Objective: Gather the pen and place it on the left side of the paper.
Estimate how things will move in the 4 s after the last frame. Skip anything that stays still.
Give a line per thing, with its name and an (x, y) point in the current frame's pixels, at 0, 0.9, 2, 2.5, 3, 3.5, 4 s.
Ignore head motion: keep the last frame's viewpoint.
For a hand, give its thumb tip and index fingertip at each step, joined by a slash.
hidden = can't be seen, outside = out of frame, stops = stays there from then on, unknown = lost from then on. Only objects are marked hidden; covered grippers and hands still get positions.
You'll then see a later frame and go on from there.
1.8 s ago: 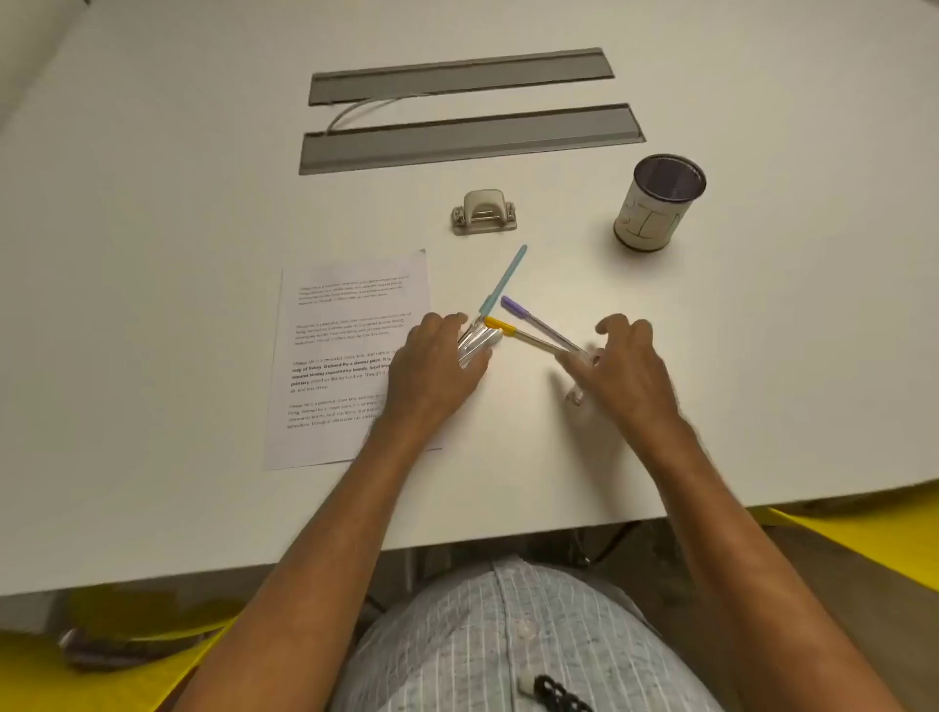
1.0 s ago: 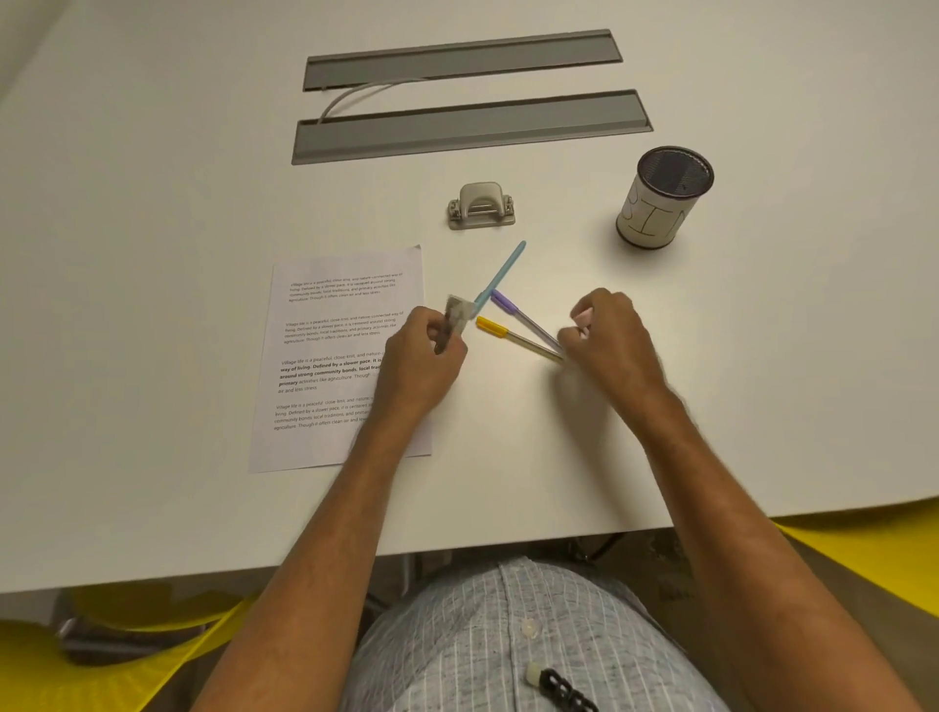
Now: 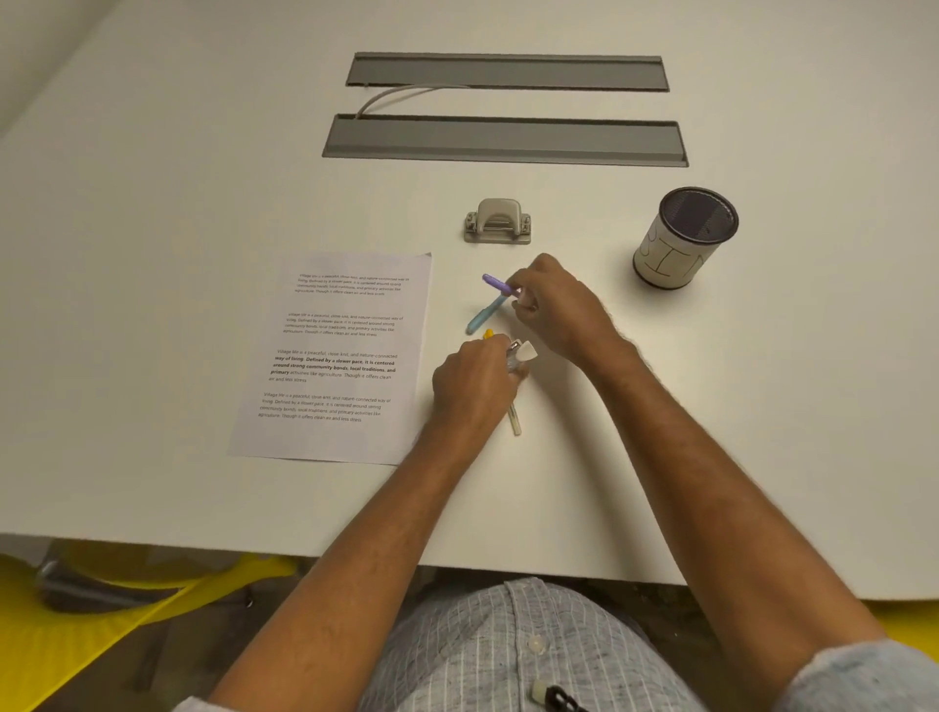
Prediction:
yellow-capped pen: (503, 385) (406, 332) (213, 221) (219, 220) (219, 224) (218, 222) (205, 212)
light blue pen: (491, 307) (459, 288) hidden (229, 223) (216, 220) stops
purple-capped pen: (508, 289) (466, 281) (223, 218) (246, 230) (237, 229) stops
silver and white stapler: (519, 354) (387, 301) (216, 242) (229, 239) (232, 253) (231, 252) hidden
left hand: (521, 359)/(504, 362) (399, 307)/(409, 325) (244, 244)/(230, 249) (239, 230)/(222, 242) (246, 232)/(228, 250) (242, 241)/(233, 252) (230, 222)/(210, 220)
right hand: (525, 301)/(512, 294) (477, 293)/(479, 291) (230, 251)/(224, 252) (254, 255)/(263, 247) (259, 252)/(252, 252) (250, 255)/(248, 253) (244, 233)/(257, 211)

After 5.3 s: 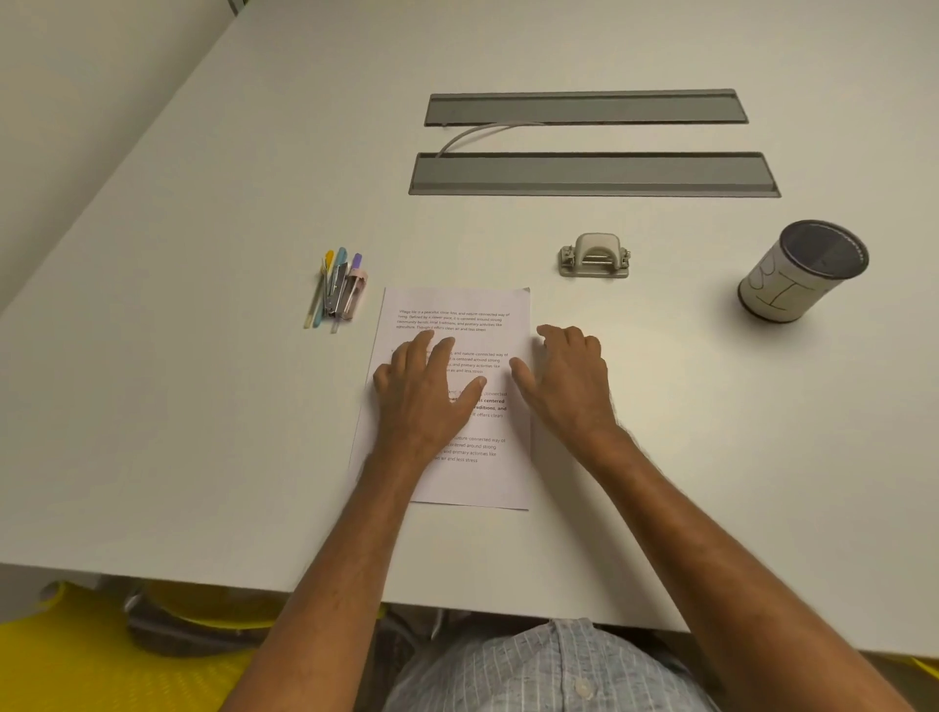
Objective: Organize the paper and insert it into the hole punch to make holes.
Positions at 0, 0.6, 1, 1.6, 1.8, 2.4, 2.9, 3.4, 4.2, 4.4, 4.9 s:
stack of printed paper: (450, 393) (450, 393) (447, 388) (445, 390) (450, 386) (498, 377) (519, 375) (543, 386) (578, 408) (590, 396) (617, 344)
left hand: (477, 381)/(445, 346) (474, 386)/(442, 351) (474, 386)/(442, 350) (476, 386)/(444, 350) (469, 374)/(441, 345) (407, 336)/(385, 323) (444, 360)/(461, 351) (474, 350)/(493, 347) (553, 344)/(561, 356) (552, 315)/(552, 343) (513, 321)/(519, 332)
right hand: (517, 362)/(544, 337) (496, 313)/(532, 289) (500, 308)/(523, 300) (518, 380)/(520, 380) (520, 381)/(519, 388) (565, 368)/(563, 380) (586, 368)/(581, 373) (631, 354)/(620, 352) (685, 385)/(674, 390) (707, 388)/(692, 389) (719, 364)/(711, 360)

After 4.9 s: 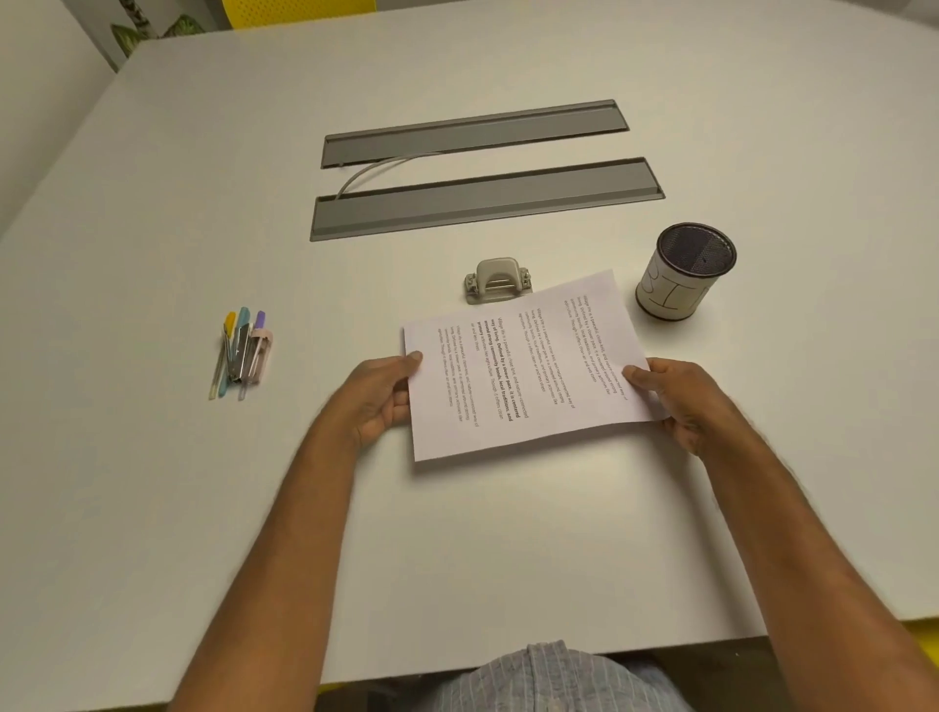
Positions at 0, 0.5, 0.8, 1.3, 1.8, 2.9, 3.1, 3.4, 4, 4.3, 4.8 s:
stack of printed paper: (524, 368) (521, 366) (519, 363) (519, 354) (519, 351) (510, 348) stops
left hand: (420, 361)/(430, 370) (422, 365)/(430, 369) (419, 365)/(427, 369) (421, 357)/(425, 362) (422, 352)/(428, 357) (407, 348)/(413, 356) (402, 345)/(410, 356) (399, 344)/(407, 355) stops
right hand: (624, 372)/(615, 369) (620, 366)/(612, 367) (618, 362)/(609, 360) (614, 355)/(606, 357) (615, 349)/(610, 347) (623, 349)/(607, 334) (623, 349)/(607, 333) (624, 347)/(611, 333) (620, 344)/(614, 330) stops

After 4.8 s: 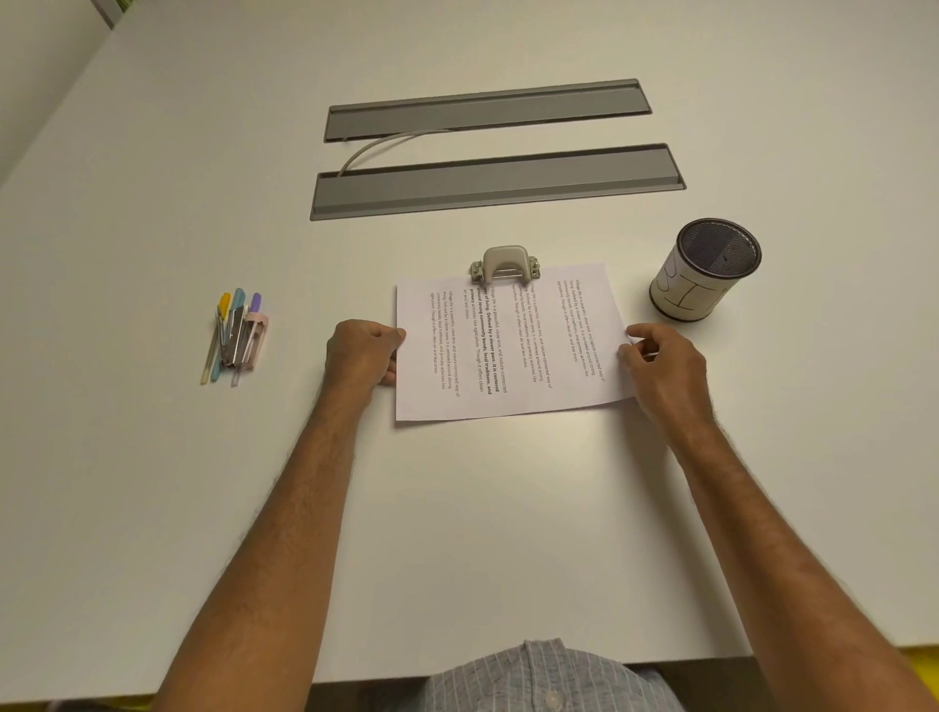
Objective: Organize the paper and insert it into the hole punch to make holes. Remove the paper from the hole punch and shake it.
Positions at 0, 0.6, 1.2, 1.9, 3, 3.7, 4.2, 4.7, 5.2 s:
left hand: (397, 334)/(399, 346) (408, 335)/(390, 337) (448, 357)/(431, 340) stops
right hand: (630, 344)/(631, 329) (520, 274)/(517, 258) (478, 218)/(492, 232) (467, 227)/(481, 227) (473, 212)/(490, 232) (589, 314)/(613, 298) (571, 304)/(604, 276) (551, 282)/(556, 265) (564, 263)/(581, 250)

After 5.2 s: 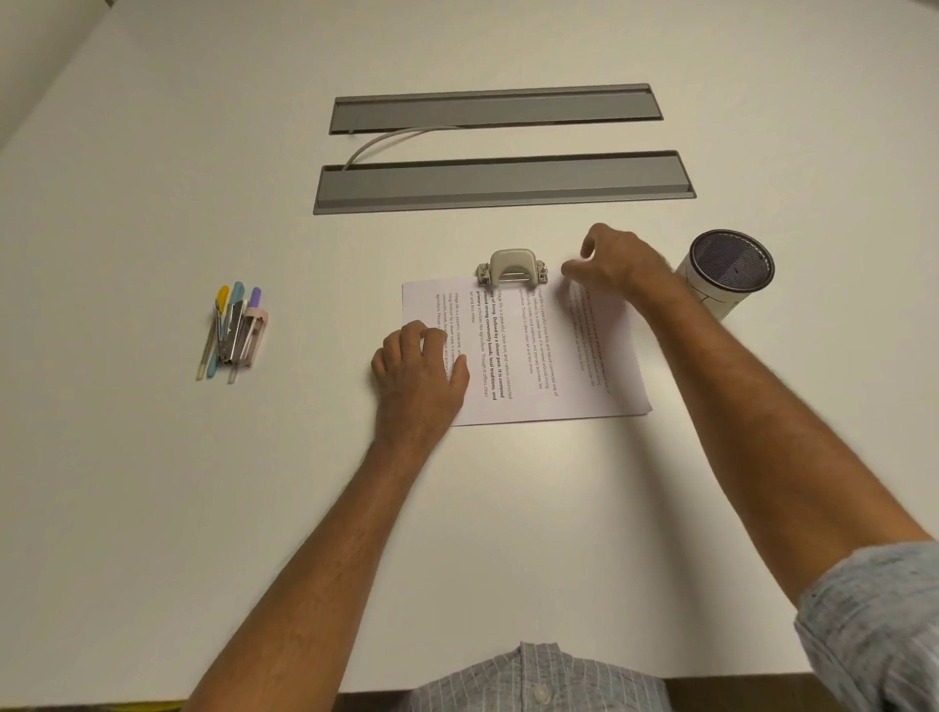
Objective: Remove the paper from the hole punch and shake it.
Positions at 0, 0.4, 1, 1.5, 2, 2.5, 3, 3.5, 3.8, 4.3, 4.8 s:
stack of printed paper: (518, 346) (520, 345) (527, 344) (527, 357) (520, 374) (503, 406) (490, 411) (490, 404) (486, 373) (482, 353) (473, 305)
left hand: (452, 362)/(435, 346) (453, 361)/(435, 345) (441, 350)/(427, 334) (413, 340)/(400, 328) (400, 347)/(376, 332) (393, 380)/(393, 380) (443, 368)/(452, 373) (434, 359)/(445, 364) (422, 347)/(433, 344) (409, 334)/(423, 327) (392, 286)/(407, 277)
right hand: (573, 268)/(590, 256) (603, 293)/(620, 283) (615, 327)/(613, 332) (622, 341)/(618, 344) (620, 353)/(615, 358) (582, 343)/(583, 350) (538, 326)/(538, 334) (551, 317)/(550, 317) (558, 330)/(550, 329) (545, 337)/(534, 329) (547, 299)/(536, 292)

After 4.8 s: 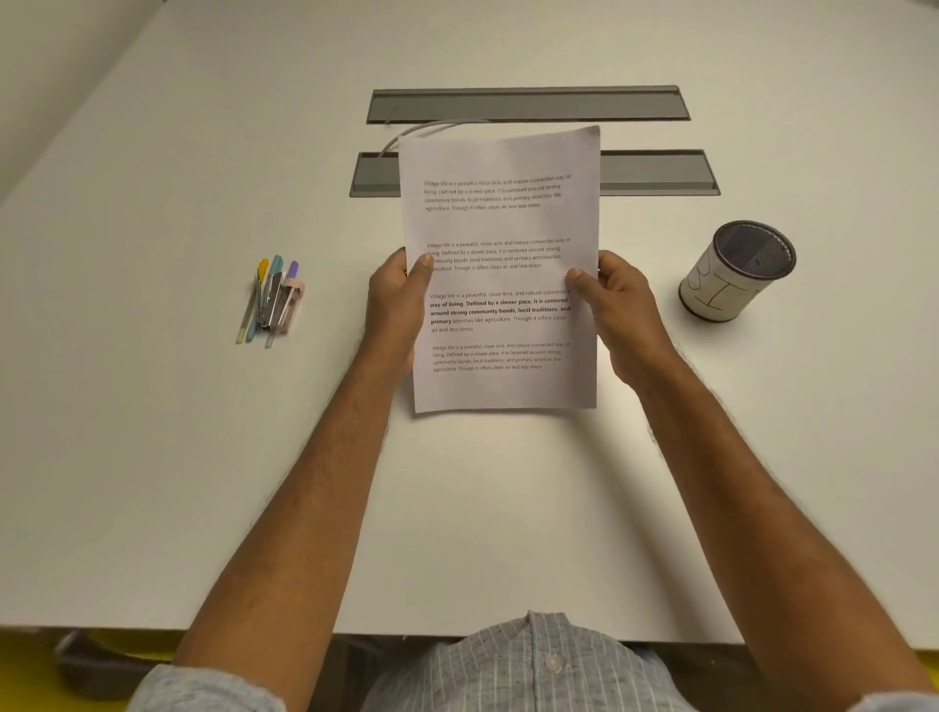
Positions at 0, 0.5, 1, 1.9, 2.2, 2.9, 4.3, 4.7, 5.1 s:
stack of printed paper: (503, 279) (511, 252) (519, 269) (521, 271) (518, 265) (516, 267) (516, 273) (519, 270) (522, 265)
left hand: (428, 258)/(441, 250) (418, 244)/(433, 233) (430, 267)/(436, 246) (395, 257)/(424, 253) (387, 257)/(415, 254) (393, 260)/(420, 262) (416, 257)/(433, 263) (420, 259)/(442, 259) (430, 271)/(447, 265)
right hand: (573, 277)/(563, 271) (597, 264)/(588, 251) (592, 272)/(603, 257) (611, 260)/(616, 269) (633, 257)/(611, 274) (625, 270)/(640, 268) (604, 291)/(616, 263) (604, 293)/(632, 255) (598, 307)/(594, 279)

